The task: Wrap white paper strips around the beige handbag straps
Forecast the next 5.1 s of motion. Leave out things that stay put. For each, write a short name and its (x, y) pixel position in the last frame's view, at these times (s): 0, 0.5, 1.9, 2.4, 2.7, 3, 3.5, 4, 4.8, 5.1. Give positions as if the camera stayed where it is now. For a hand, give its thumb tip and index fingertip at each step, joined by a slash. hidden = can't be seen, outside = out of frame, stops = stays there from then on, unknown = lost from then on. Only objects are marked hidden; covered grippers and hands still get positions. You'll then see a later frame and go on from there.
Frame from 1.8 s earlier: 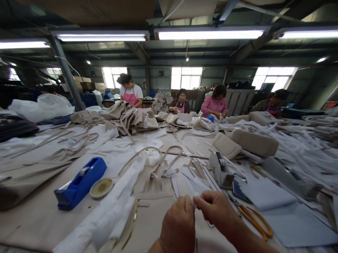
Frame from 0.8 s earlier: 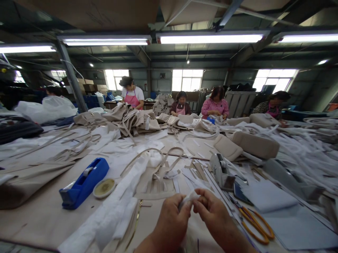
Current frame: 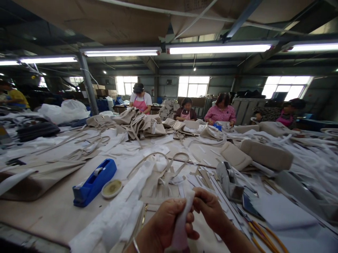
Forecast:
folded strap bundle wrapped in white paper: (182, 221) (197, 219) (195, 213) (198, 211) (199, 210) (199, 210) (203, 212) (203, 214) (195, 213) (189, 213)
left hand: (188, 202)/(195, 211) (196, 211)/(206, 235) (193, 229)/(187, 240) unknown
right hand: (192, 197)/(193, 206) (202, 198)/(208, 211) (221, 181)/(219, 184) unknown

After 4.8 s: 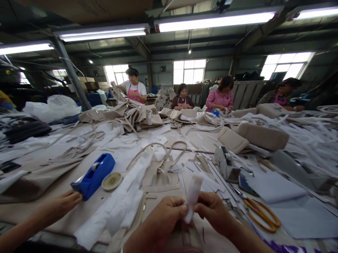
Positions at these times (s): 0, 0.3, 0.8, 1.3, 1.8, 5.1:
beige handbag with straps: (161, 201) (161, 201) (161, 201) (161, 201) (159, 191) (167, 209)
folded strap bundle wrapped in white paper: (192, 198) (187, 198) (189, 201) (180, 205) hidden hidden
left hand: (191, 210)/(197, 217) (185, 215)/(190, 226) (171, 225)/(174, 212) (136, 199)/(136, 195) (155, 171)/(158, 172) (159, 235)/(164, 244)
right hand: (191, 207)/(191, 212) (187, 207)/(179, 201) (190, 197)/(186, 203) (178, 174)/(178, 174) (154, 159)/(155, 157) (149, 224)/(149, 232)

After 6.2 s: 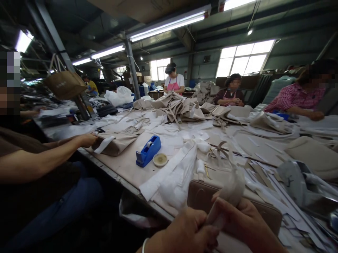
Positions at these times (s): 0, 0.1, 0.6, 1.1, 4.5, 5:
beige handbag with straps: (230, 200) (230, 200) (227, 194) (224, 198) hidden hidden
left hand: (215, 231)/(219, 245) (193, 201)/(197, 205) (156, 185)/(157, 183) (154, 175)/(153, 175) (150, 192)/(154, 188) (150, 193)/(149, 195)
right hand: (218, 200)/(213, 203) (221, 194)/(216, 202) (222, 194)/(214, 207) (221, 195)/(219, 207) unknown

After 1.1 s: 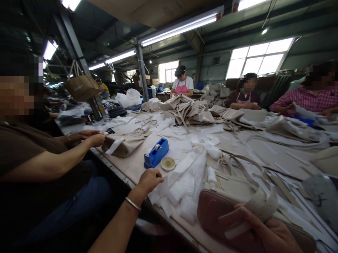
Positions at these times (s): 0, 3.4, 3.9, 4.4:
left hand: (163, 179)/(161, 179) (158, 197)/(162, 193) (158, 198)/(158, 200) (165, 184)/(165, 189)

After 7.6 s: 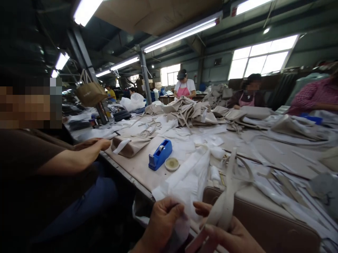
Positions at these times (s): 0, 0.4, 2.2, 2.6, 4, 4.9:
beige handbag with straps: (248, 214) (242, 208) (248, 212) (250, 213) (251, 212) (251, 210)
white paper strip: (180, 226) (188, 207) (202, 210) (197, 206) (196, 221) (207, 214)
left hand: (184, 205)/(184, 214) (196, 212)/(197, 221) (198, 208)/(208, 207) (207, 208)/(215, 216) (208, 223)/(208, 236) (212, 219)/(210, 236)
right hand: (206, 225)/(197, 206) (193, 209)/(187, 223) (211, 210)/(202, 202) (211, 216)/(204, 200) (219, 195)/(214, 202) (219, 196)/(216, 199)

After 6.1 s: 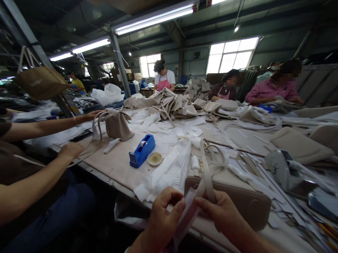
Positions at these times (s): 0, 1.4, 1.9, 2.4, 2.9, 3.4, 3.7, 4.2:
white paper strip: (185, 213) (185, 213) (181, 209) (185, 214) (185, 215) (180, 219) (179, 205) (184, 213)
left hand: (186, 203)/(185, 202) (190, 205)/(192, 205) (190, 209)/(184, 208) (192, 215)/(189, 214) (191, 214)/(190, 212) (191, 211)/(191, 218) (193, 210)/(192, 218) (189, 212)/(189, 216)
right hand: (194, 200)/(193, 203) (197, 197)/(197, 210) (220, 175)/(209, 180) (208, 174)/(197, 177) (207, 175)/(197, 178) (196, 200)/(187, 191) (193, 203)/(186, 188) (195, 193)/(189, 196)

